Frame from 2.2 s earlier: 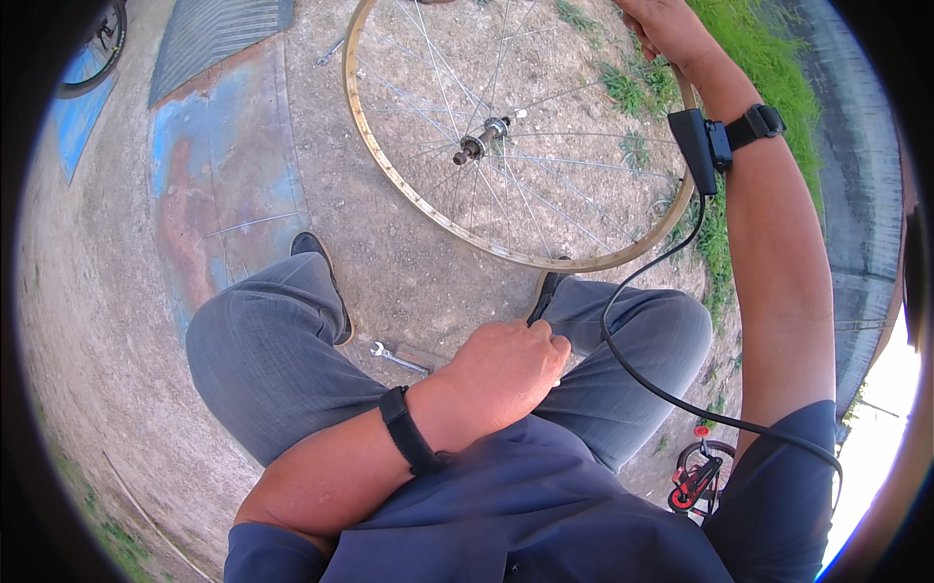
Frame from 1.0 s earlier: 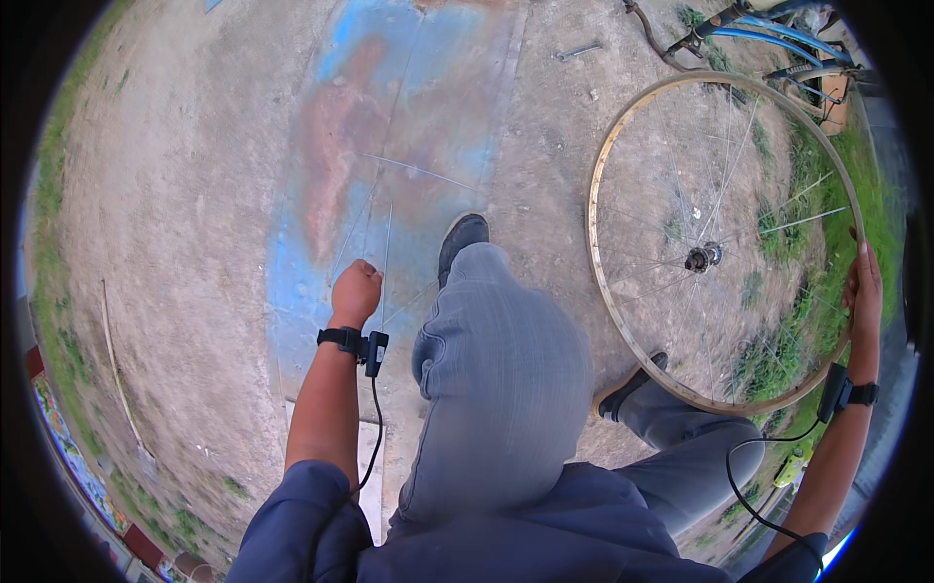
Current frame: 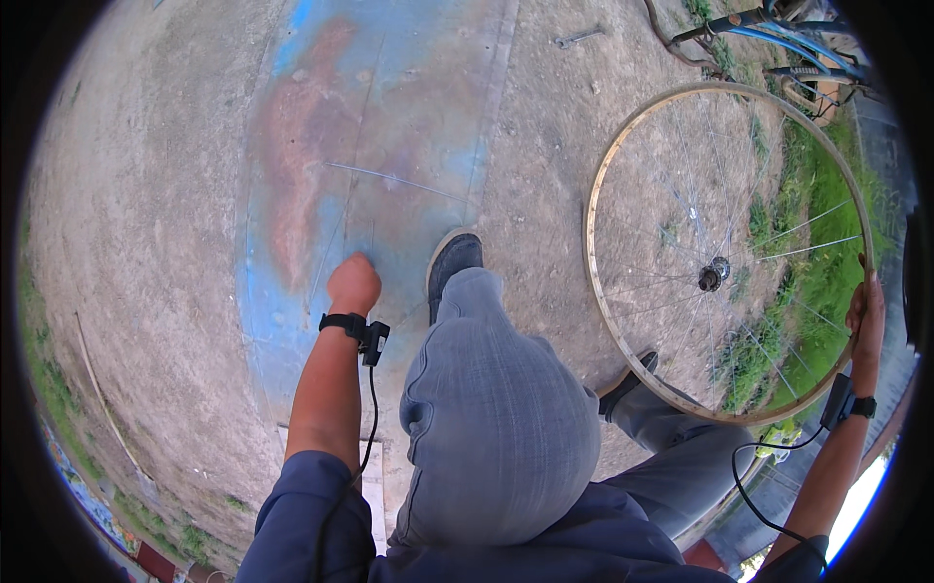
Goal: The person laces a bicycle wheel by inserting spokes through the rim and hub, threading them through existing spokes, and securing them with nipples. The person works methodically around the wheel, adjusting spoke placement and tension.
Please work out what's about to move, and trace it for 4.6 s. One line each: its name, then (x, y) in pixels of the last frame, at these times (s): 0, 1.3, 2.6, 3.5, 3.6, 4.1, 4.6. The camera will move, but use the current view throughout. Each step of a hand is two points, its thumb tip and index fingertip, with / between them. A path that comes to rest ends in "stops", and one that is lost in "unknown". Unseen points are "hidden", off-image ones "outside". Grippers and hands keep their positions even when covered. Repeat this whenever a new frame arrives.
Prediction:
bicycle wheel without tire: (722, 262) (722, 257) (790, 377) (760, 405) (761, 407) (763, 415) (751, 397)
thin metal spoke: hidden hidden (795, 295) (743, 359) (744, 359) (735, 376) (739, 388)
thin metal spoke: hidden hidden (805, 278) (750, 342) (752, 342) (740, 364) (744, 376)
left hand: (366, 269)/(361, 267) (330, 239)/(328, 233) (840, 251)/(825, 240) (771, 332)/(760, 326) (772, 332)/(762, 325) (770, 338)/(757, 340) (771, 353)/(759, 354)
right hand: (872, 273)/(862, 257) (873, 262)/(859, 248) (809, 424)/(803, 397) (749, 471)/(773, 436) (747, 473)/(773, 433) (759, 482)/(757, 438) (723, 454)/(722, 424)

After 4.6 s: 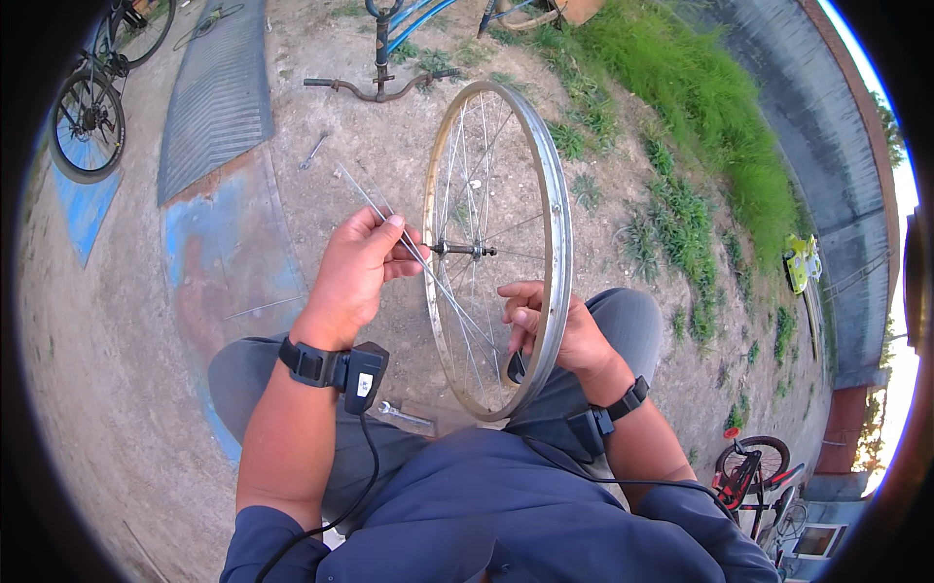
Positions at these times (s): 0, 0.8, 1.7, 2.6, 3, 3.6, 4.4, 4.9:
bicycle wheel without tire: (486, 251) (497, 258) (515, 302) (520, 316) stops
thin metal spoke: (414, 255) (437, 260) (450, 273) (499, 293) (488, 299) (468, 278) (415, 278) (414, 282)
thin metal spoke: (404, 245) (423, 248) (436, 255) (414, 253) (422, 268) (426, 261) (339, 221) (332, 225)
left hand: (397, 214)/(404, 223) (431, 232)/(434, 241) (445, 242)/(446, 249) (410, 219)/(423, 223) (456, 251)/(456, 257) (459, 246)/(459, 250) (355, 186)/(370, 194) (343, 184)/(356, 195)
right hand: (513, 312)/(499, 292) (472, 335)/(464, 324) (474, 352)/(473, 336) (493, 330)/(473, 334) (493, 332)/(471, 334) (484, 341)/(463, 347) (475, 361)/(468, 367) (474, 359)/(460, 365)

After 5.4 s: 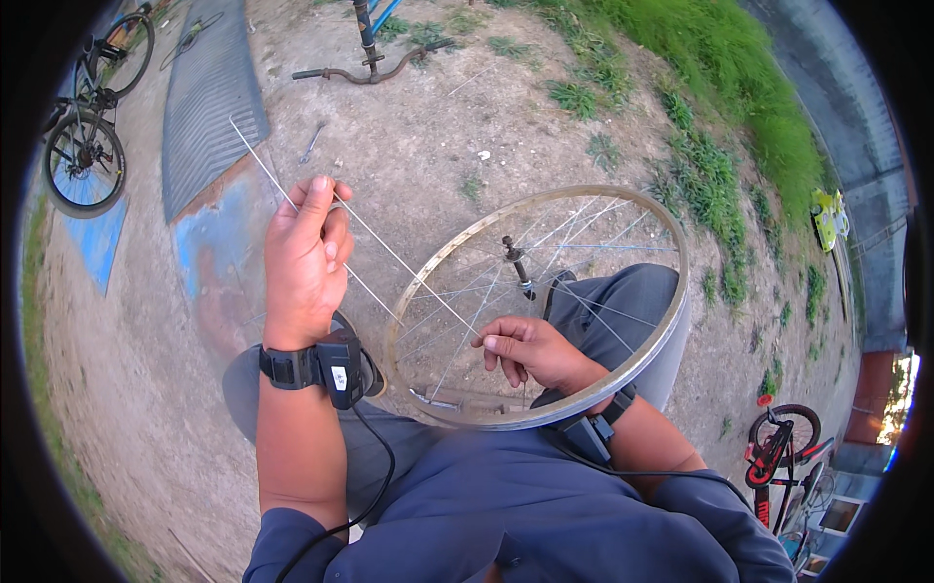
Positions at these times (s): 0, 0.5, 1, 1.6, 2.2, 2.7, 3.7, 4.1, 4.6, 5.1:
thin metal spoke: (409, 268) (408, 271) (410, 268) (410, 270) (409, 272) (406, 269) (461, 247) (441, 245) (464, 283) (459, 264)
thin metal spoke: (311, 226) (311, 222) (312, 224) (313, 224) (312, 220) (312, 222) (433, 273) (412, 264) (437, 285) (433, 279)
left hand: (317, 176)/(333, 189) (322, 175)/(337, 190) (324, 177)/(336, 190) (326, 180)/(339, 191) (328, 182)/(341, 191) (326, 181)/(338, 192) (466, 254)/(467, 260) (430, 224)/(434, 240) (457, 249)/(457, 271) (454, 248)/(450, 260)
right hand: (484, 344)/(480, 352) (481, 350)/(480, 352) (485, 345)/(480, 350) (481, 350)/(474, 354) (483, 346)/(476, 351) (482, 347)/(478, 352) (493, 327)/(484, 332) (527, 288)/(521, 286) (520, 274)/(520, 267) (506, 275)/(497, 273)

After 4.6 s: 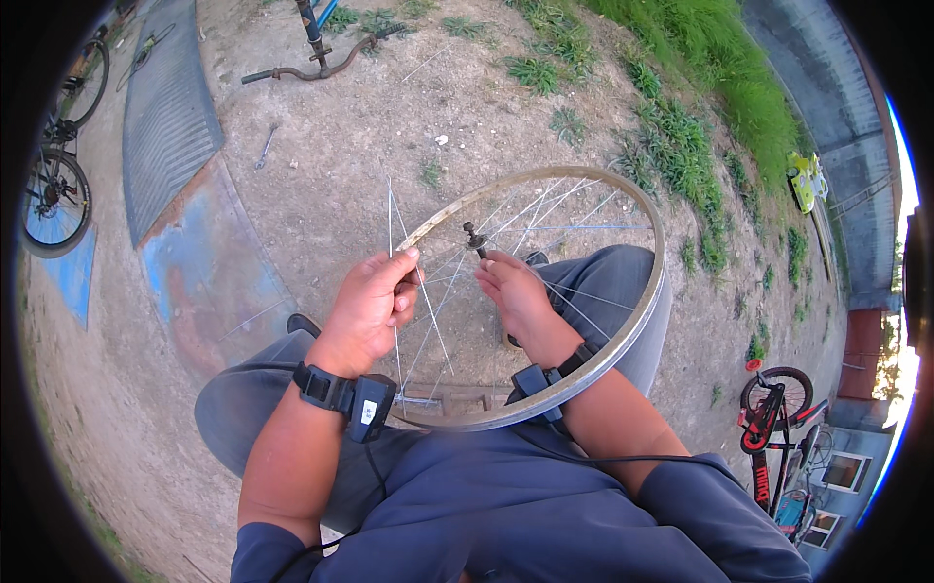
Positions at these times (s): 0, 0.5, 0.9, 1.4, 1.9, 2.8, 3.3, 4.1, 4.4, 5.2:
bicycle wheel without tire: (502, 284) (503, 281) (502, 282) (503, 272) (498, 266) (485, 247) (487, 248) (492, 254) (496, 256) (504, 283)
thin metal spoke: (422, 284) (418, 261) (431, 250) (478, 236) (477, 236) (532, 273) (532, 275) (517, 267) (511, 270) (495, 260)
thin metal spoke: (394, 289) (392, 280) (415, 271) (523, 380) (529, 373) (523, 338) (527, 342) (538, 373) (542, 382) (502, 385)
left hand: (411, 249)/(413, 271) (411, 245)/(409, 258) (438, 249)/(435, 264) (543, 414)/(519, 371) (536, 393)/(506, 371) (531, 367)/(498, 346) (533, 372)/(501, 348) (540, 392)/(509, 372) (543, 400)/(512, 380) (524, 374)/(501, 373)
right hand: (486, 264)/(485, 255) (470, 267)/(461, 265) (459, 286)/(446, 286) (488, 262)/(475, 257) (510, 280)/(498, 277) (553, 303)/(548, 299) (551, 300)/(546, 294) (532, 295)/(526, 291) (522, 294)/(515, 292) (500, 267)/(507, 277)

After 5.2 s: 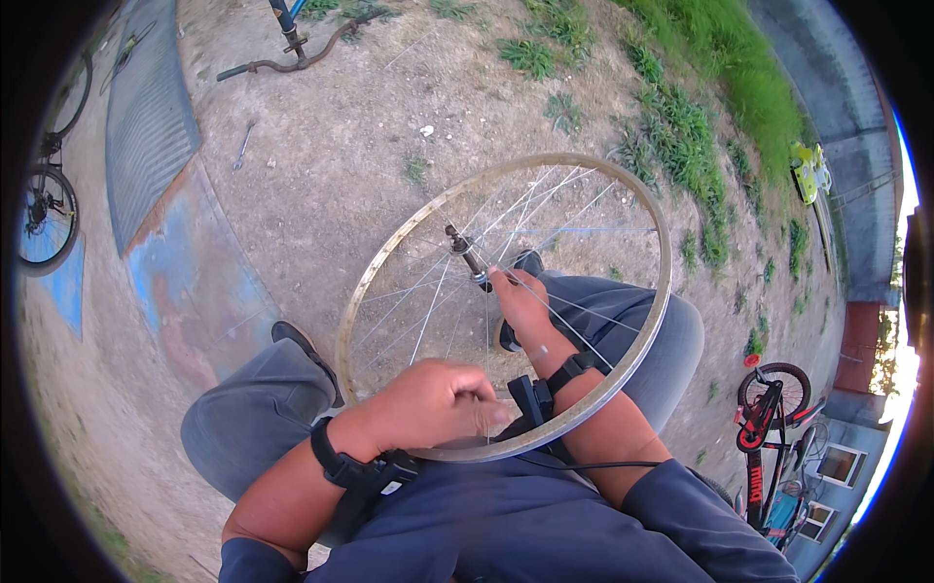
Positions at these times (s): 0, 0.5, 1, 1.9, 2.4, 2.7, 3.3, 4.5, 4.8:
bicycle wheel without tire: (493, 289) (491, 286) (493, 285) (483, 271) (483, 278) (483, 281) (453, 259) (399, 249) (379, 241)
thin metal spoke: (484, 263) (472, 257) (458, 246) (387, 204) (389, 193) (382, 191) (357, 165) (365, 260) (371, 274)
thin metal spoke: (483, 420) (375, 229) (399, 214) (317, 184) (335, 168) (311, 162) (277, 127) (385, 323) (407, 345)
left hand: (506, 411)/(483, 404) (410, 205)/(409, 216) (431, 201)/(425, 211) (346, 170)/(343, 181) (358, 156)/(357, 174) (335, 147)/(334, 164) (317, 115)/(309, 141) (387, 289)/(371, 286) (400, 309)/(384, 304)
right hand: (488, 272)/(497, 281) (482, 276)/(494, 283) (480, 282)/(492, 282) (499, 268)/(499, 266) (497, 271)/(498, 270) (497, 275)/(498, 273) (506, 276)/(504, 253) (494, 220)/(482, 195) (483, 145)/(447, 136)

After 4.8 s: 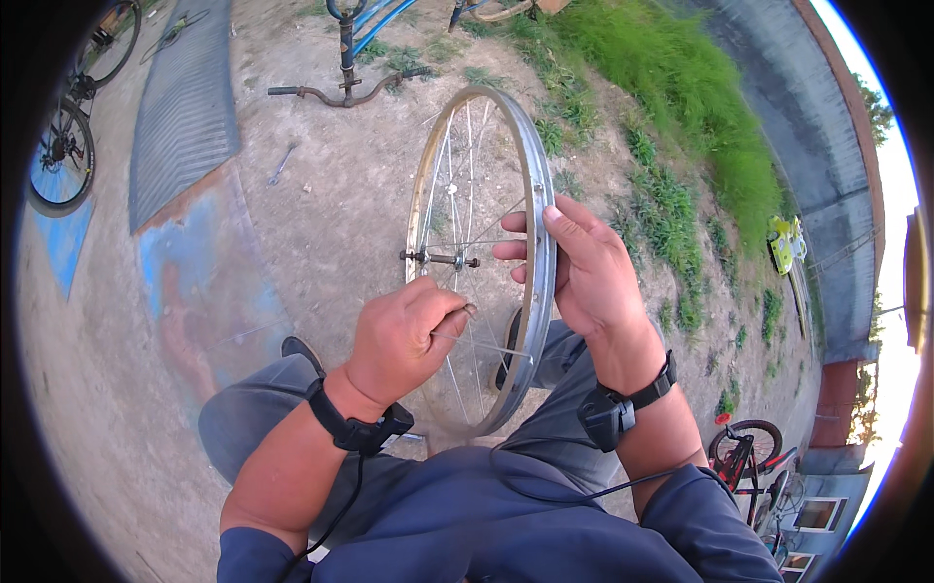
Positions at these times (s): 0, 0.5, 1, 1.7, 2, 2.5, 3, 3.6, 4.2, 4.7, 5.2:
bicycle wheel without tire: (464, 261) (460, 278) (449, 281) (459, 282) (469, 283) (481, 293) (479, 298) (479, 299) (475, 302) (487, 307) (478, 303)
thin metal spoke: (450, 286) (453, 316) (453, 331) (457, 334) (457, 335) (464, 339) (464, 343) (464, 346) (462, 346) (477, 353) hidden
thin metal spoke: (470, 343) (503, 397) (529, 422) (527, 428) (500, 431) (468, 427) (464, 424) (469, 426) (474, 428) (492, 432) (490, 415)
left hand: (466, 316)/(458, 309) (492, 359)/(486, 353) (505, 389)/(501, 382) (501, 391)/(495, 388) (490, 388)/(488, 382) (477, 383)/(475, 379) (476, 383)/(473, 379) (477, 383)/(477, 380) (477, 385)/(475, 381) (490, 394)/(491, 389) (492, 380)/(492, 378)
right hand: (551, 207)/(520, 196) (539, 225)/(515, 189) (565, 284)/(540, 260) (575, 249)/(538, 236) (564, 284)/(514, 272) (549, 299)/(513, 310) (540, 346)/(507, 352) (534, 383)/(522, 366) (535, 399)/(520, 372) (537, 415)/(527, 398) (529, 412)/(508, 386)

